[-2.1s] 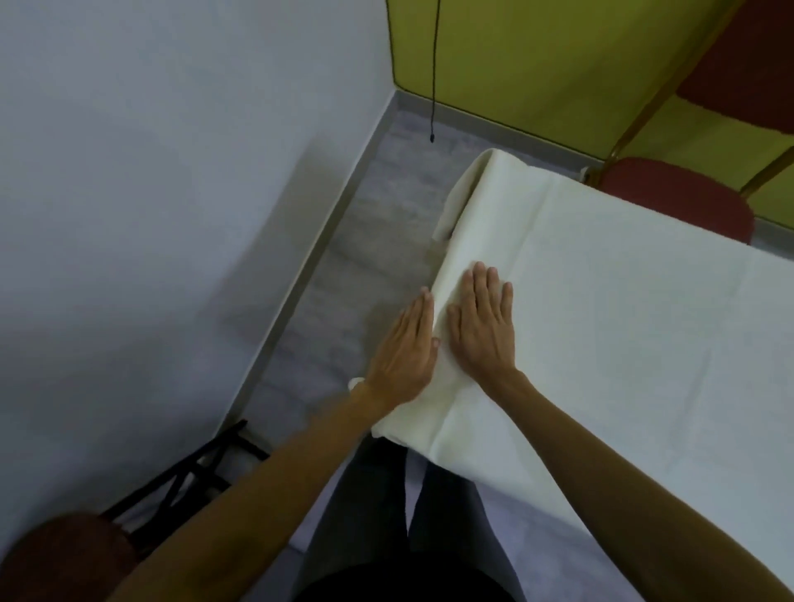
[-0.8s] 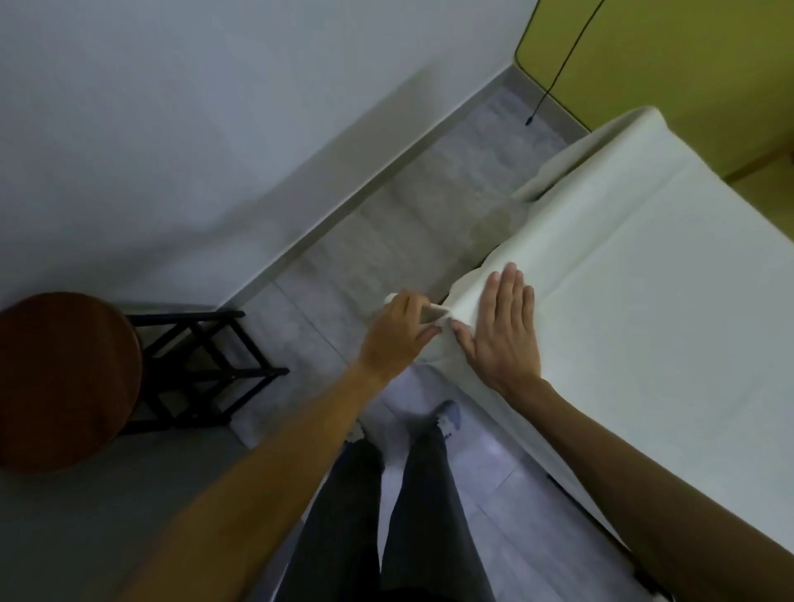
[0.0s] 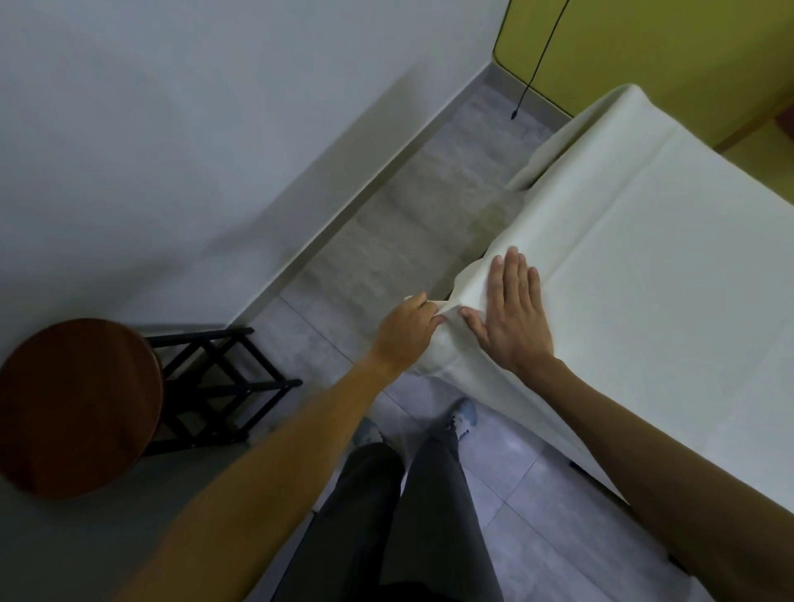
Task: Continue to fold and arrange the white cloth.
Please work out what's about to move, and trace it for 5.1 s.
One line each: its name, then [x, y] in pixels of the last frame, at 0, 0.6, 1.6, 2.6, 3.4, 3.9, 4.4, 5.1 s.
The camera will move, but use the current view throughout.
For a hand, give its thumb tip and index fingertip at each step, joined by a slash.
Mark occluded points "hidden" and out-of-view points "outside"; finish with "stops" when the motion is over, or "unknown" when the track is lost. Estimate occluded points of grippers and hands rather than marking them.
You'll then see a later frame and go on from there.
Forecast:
white tablecloth: [639, 292] [636, 292] [624, 290] [613, 281] [613, 274] [592, 261] [593, 264] [573, 271]
left hand: [437, 326]/[429, 328] [431, 311]/[421, 321] [414, 328]/[400, 331] [423, 273]/[428, 273] [409, 249]/[420, 247] unknown
right hand: [463, 307]/[501, 260] [462, 308]/[498, 259] [464, 306]/[500, 259] [464, 306]/[500, 257] [466, 305]/[496, 255] [465, 299]/[465, 264] [460, 305]/[456, 291] [462, 307]/[455, 291]

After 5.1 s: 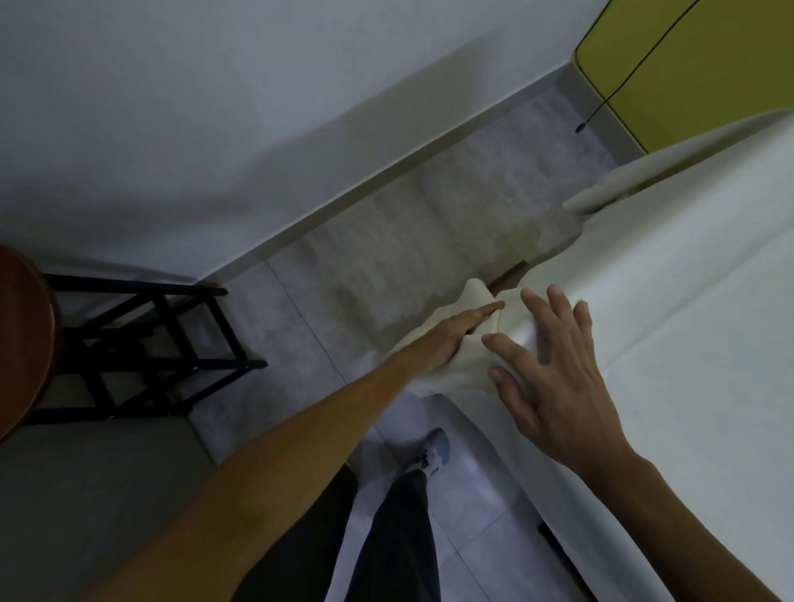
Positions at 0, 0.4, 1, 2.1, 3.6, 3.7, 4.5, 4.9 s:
white tablecloth: [676, 354] [710, 354] [711, 354] [707, 348] outside outside outside outside
left hand: [495, 312]/[508, 318] [477, 327]/[506, 300] [478, 317]/[512, 308] [431, 322]/[436, 310] [569, 334]/[539, 301] [562, 347]/[560, 280] [619, 342]/[662, 324] [737, 318]/[781, 337]
right hand: [497, 361]/[491, 333] [498, 360]/[491, 324] [496, 358]/[493, 327] [496, 356]/[493, 331] [558, 352]/[602, 317] [590, 362]/[625, 338] [633, 365]/[643, 368] [697, 301]/[710, 348]

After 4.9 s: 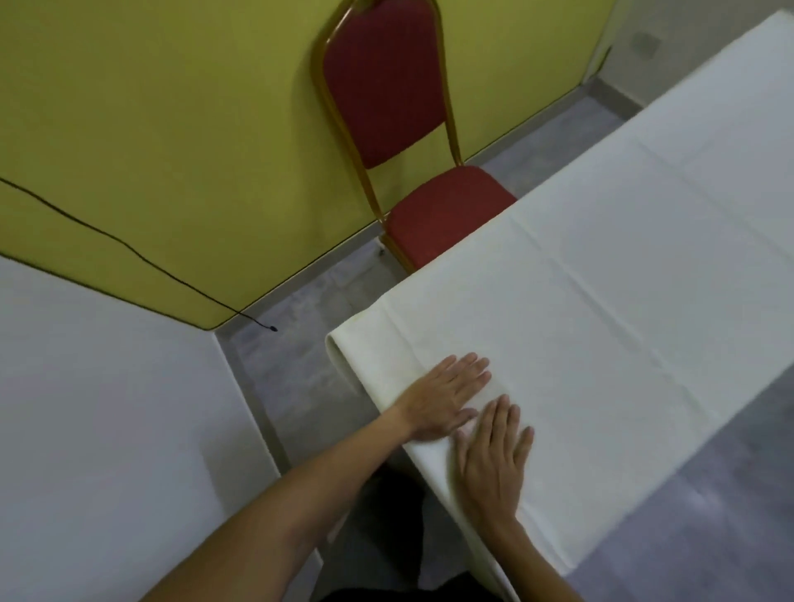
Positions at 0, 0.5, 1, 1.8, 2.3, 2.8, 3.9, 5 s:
white tablecloth: [583, 304] [572, 298] [563, 297] [492, 329] [463, 334] [446, 343] [443, 395] [444, 371]
left hand: [475, 407]/[484, 371] [410, 344]/[398, 295] [346, 369]/[350, 307] [309, 344]/[320, 341] [272, 368]/[278, 345] [339, 348]/[342, 337] [384, 398]/[363, 380] [343, 365]/[359, 373]
right hand: [466, 433]/[493, 409] [453, 433]/[493, 407] [387, 400]/[431, 369] [331, 340]/[346, 315] [334, 338]/[340, 313] [332, 336]/[341, 312] [331, 337]/[337, 331] [335, 337]/[336, 328]

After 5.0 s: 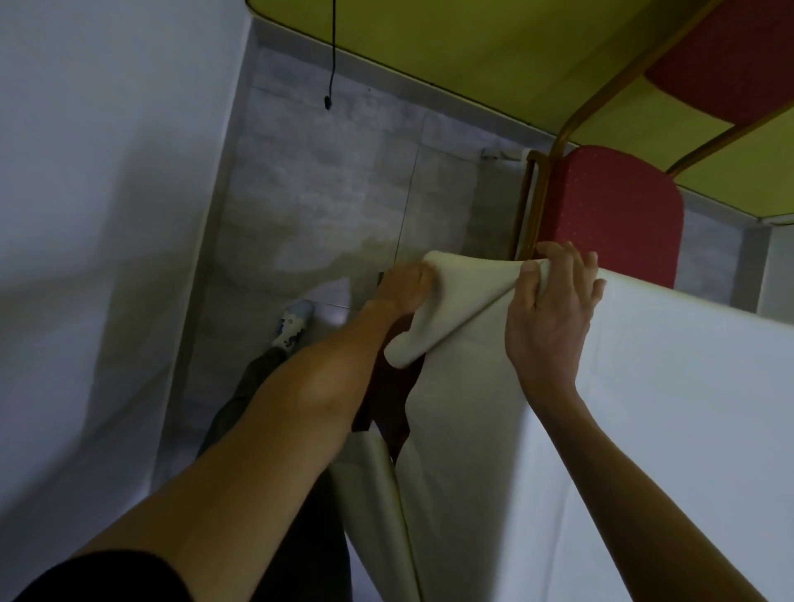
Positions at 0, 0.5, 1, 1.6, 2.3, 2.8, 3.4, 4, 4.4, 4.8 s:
white tablecloth: [595, 434] [596, 434] [593, 441] [594, 439] [592, 422] [593, 418] [593, 426] [651, 491] outside outside
left hand: [427, 265]/[424, 284] [461, 274]/[465, 248] [493, 270]/[506, 248] [498, 253]/[516, 247] [453, 264]/[451, 241] [448, 263]/[430, 253] [498, 257]/[494, 221] [515, 248]/[513, 223] [577, 379]/[592, 335] [570, 396]/[581, 340]
right hand: [536, 269]/[534, 253] [538, 269]/[537, 253] [535, 268]/[547, 250] [537, 270]/[545, 255] [535, 267]/[541, 258] [535, 268]/[538, 260] [536, 268]/[540, 260] [543, 275]/[590, 252] [577, 399]/[612, 388] outside

